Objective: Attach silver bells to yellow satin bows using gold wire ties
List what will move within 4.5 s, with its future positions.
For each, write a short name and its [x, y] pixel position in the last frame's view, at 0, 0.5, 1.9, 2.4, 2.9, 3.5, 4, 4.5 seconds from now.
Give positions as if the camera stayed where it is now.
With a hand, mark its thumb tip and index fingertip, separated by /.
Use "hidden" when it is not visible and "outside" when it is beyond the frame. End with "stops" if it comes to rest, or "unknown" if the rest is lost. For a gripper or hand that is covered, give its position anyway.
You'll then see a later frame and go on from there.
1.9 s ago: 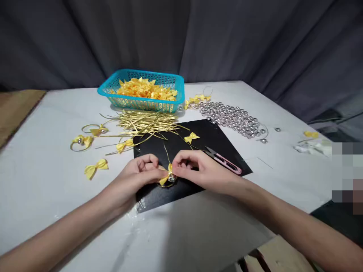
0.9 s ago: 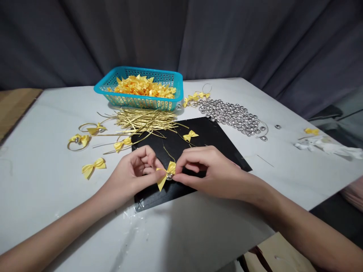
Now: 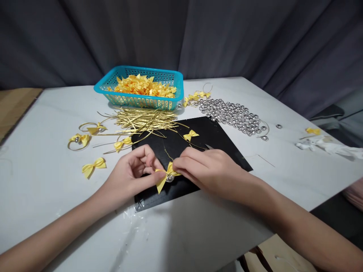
yellow satin bow with silver bell: [167, 175] [164, 175] [168, 167] [169, 170] [165, 165] [167, 166] [173, 172] [168, 171]
flat gold wire tie: hidden [163, 188] [168, 185] [173, 187] [178, 214] stops
left hand: [166, 171]/[146, 168] [166, 168]/[142, 166] [167, 165]/[153, 163] [168, 166]/[162, 162] [164, 163]/[158, 162] [165, 164]/[155, 165] [172, 167]/[172, 165] [170, 163]/[172, 166]
right hand: [184, 167]/[177, 171] [183, 172]/[173, 175] [182, 159]/[179, 159] [168, 171]/[171, 166] [170, 167]/[170, 158] [174, 159]/[173, 158] [178, 161]/[176, 164] [176, 167]/[176, 167]

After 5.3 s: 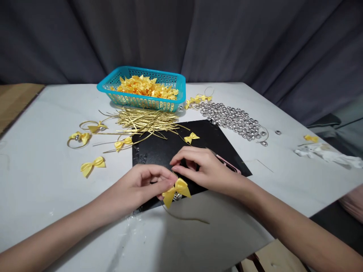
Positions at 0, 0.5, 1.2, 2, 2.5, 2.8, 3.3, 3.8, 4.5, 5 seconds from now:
yellow satin bow with silver bell: [176, 191] [170, 172] [170, 173] [164, 166] [161, 163] stops
flat gold wire tie: [181, 218] [181, 218] [181, 218] [181, 218] [174, 236] [195, 247] [183, 186] [201, 186] [185, 162] [179, 146]
left hand: [179, 181]/[182, 188] [173, 169]/[173, 171] [175, 171]/[171, 176] [163, 162]/[160, 164] [160, 161]/[159, 158] [200, 224]/[201, 252] [182, 189]/[179, 175] [160, 143]/[171, 149] [175, 159]/[182, 180] [174, 158]/[179, 163]
right hand: [175, 167]/[172, 166] [173, 165]/[174, 171] [170, 173]/[171, 169] [177, 199]/[181, 196] [213, 221]/[203, 229] [206, 246]/[201, 260] outside [183, 171]/[182, 174] [176, 181]/[166, 189] [177, 190]/[169, 195]

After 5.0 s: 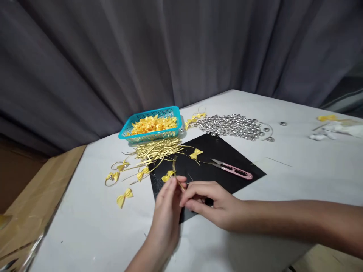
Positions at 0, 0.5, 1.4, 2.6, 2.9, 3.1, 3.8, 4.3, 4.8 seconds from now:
flat gold wire tie: [175, 167] [182, 196] [190, 195] [193, 195] [186, 191] [188, 189] [190, 193] [191, 194] [193, 194]
left hand: [178, 177]/[184, 180] [173, 177]/[177, 184] [188, 199]/[178, 207] [189, 193]/[193, 214] [186, 196]/[181, 209] [186, 194]/[184, 207] [188, 197]/[185, 211] [188, 197]/[182, 210] [191, 192]/[189, 213]
right hand: [186, 203]/[182, 209] [184, 192]/[181, 192] [188, 190]/[193, 182] [185, 191]/[194, 188] [188, 182]/[190, 192] [188, 186]/[192, 198] [190, 195]/[193, 196] [192, 196]/[193, 194] [190, 198]/[198, 198]

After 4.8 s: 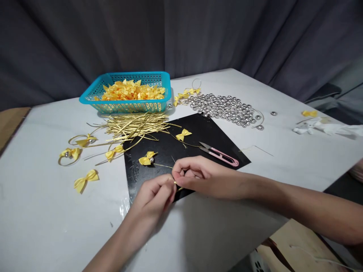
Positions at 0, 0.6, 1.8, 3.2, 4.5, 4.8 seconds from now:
yellow satin bow with silver bell: [148, 158] [154, 161] [168, 176] [172, 181] [179, 199] [177, 198]
flat gold wire tie: [176, 184] [173, 171] [170, 179] [181, 190] [198, 218] [196, 221]
left hand: [174, 179]/[168, 202] [151, 164]/[149, 165] [167, 172]/[169, 176] [174, 180]/[171, 180] [178, 197]/[154, 187] [175, 194]/[150, 185]
right hand: [172, 187]/[181, 186] [173, 168]/[181, 175] [174, 180]/[177, 184] [176, 176]/[177, 179] [181, 181]/[184, 184] [180, 191]/[178, 195]

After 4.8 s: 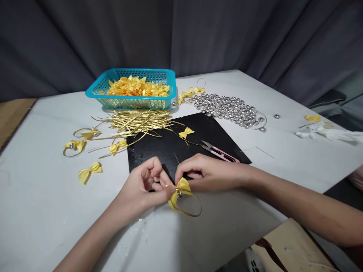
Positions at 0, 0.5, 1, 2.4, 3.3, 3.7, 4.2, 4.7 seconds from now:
yellow satin bow with silver bell: [179, 192] [179, 191] [181, 192] [160, 164] [163, 165] [158, 160] [162, 163] [168, 170]
flat gold wire tie: [197, 215] [197, 211] [200, 210] [178, 165] [173, 172] [172, 163] [177, 161] [178, 180]
needle with gold thread: [176, 159] [189, 157] [181, 160] [221, 197] [172, 170] [171, 175] [176, 167] [172, 166]
left hand: [177, 189]/[153, 179] [174, 189]/[156, 182] [175, 192]/[158, 188] [156, 163]/[135, 169] [159, 164]/[138, 171] [153, 159]/[132, 169] [157, 161]/[138, 169] [166, 166]/[161, 159]
right hand: [182, 186]/[179, 190] [191, 165]/[200, 171] [178, 161]/[187, 163] [229, 208]/[216, 207] [176, 168]/[170, 174] [172, 184]/[172, 195] [177, 168]/[177, 176] [181, 172]/[175, 179]

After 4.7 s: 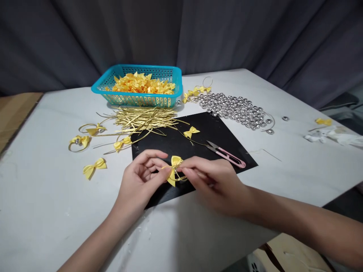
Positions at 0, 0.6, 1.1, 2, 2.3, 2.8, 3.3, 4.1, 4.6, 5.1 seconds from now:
yellow satin bow with silver bell: [174, 169] [178, 173] [177, 171] [177, 169] [177, 170] [178, 177] [178, 174] [178, 174] [176, 177] [176, 178]
flat gold wire tie: [183, 180] [195, 184] [195, 180] [186, 160] [185, 160] [190, 182] [183, 180] [185, 180] [183, 181] hidden
needle with gold thread: [178, 165] [185, 164] [215, 153] [183, 168] [184, 169] [186, 170] [183, 173] [184, 172] [183, 173] [181, 175]
left hand: [171, 165]/[166, 158] [176, 172]/[172, 166] [175, 170]/[172, 170] [173, 166]/[173, 166] [175, 168]/[174, 168] [176, 172]/[166, 173] [174, 168]/[162, 173] [175, 168]/[162, 174] [172, 169]/[162, 173] [175, 172]/[162, 176]
right hand: [188, 172]/[180, 179] [191, 164]/[184, 169] [212, 143]/[205, 154] [188, 168]/[182, 176] [189, 166]/[184, 174] [190, 166]/[187, 174] [188, 174]/[190, 184] [188, 174]/[191, 183] [185, 173]/[183, 181] [184, 175]/[180, 184]

